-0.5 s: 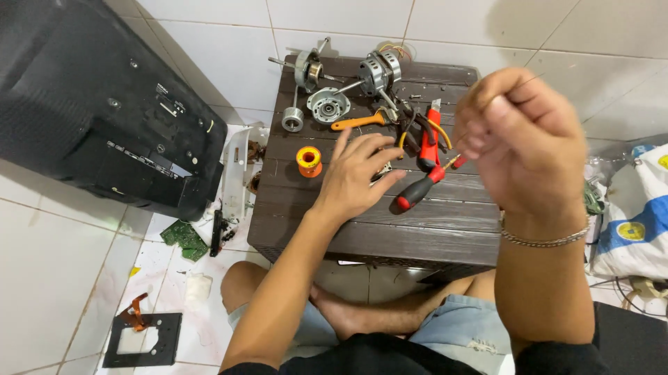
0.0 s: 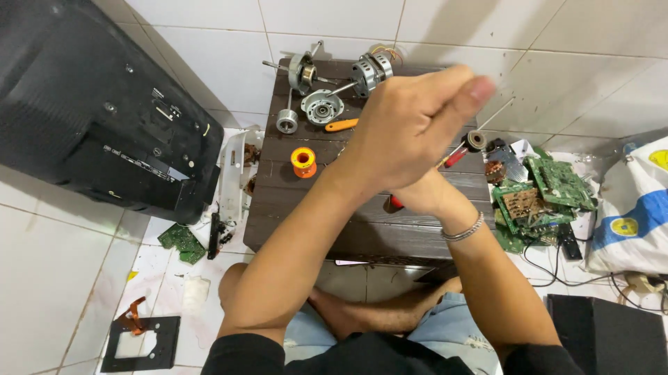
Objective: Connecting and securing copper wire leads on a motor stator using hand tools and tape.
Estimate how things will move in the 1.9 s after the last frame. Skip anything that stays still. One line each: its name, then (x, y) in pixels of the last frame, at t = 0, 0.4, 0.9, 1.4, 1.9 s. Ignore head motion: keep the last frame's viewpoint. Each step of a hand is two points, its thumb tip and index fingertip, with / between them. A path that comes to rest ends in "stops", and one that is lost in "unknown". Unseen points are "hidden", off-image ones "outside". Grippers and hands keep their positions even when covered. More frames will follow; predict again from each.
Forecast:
thin copper wire strand: (423, 104) (383, 112) (414, 149) (404, 169) (407, 170)
left hand: (475, 90)/(447, 129) (344, 129)/(351, 116) (371, 182)/(371, 171) (381, 181)/(375, 167) (372, 171)/(367, 172)
right hand: (389, 178)/(382, 149) (425, 92)/(413, 130) (486, 112)/(455, 151) (449, 128)/(431, 167) (444, 157)/(433, 197)

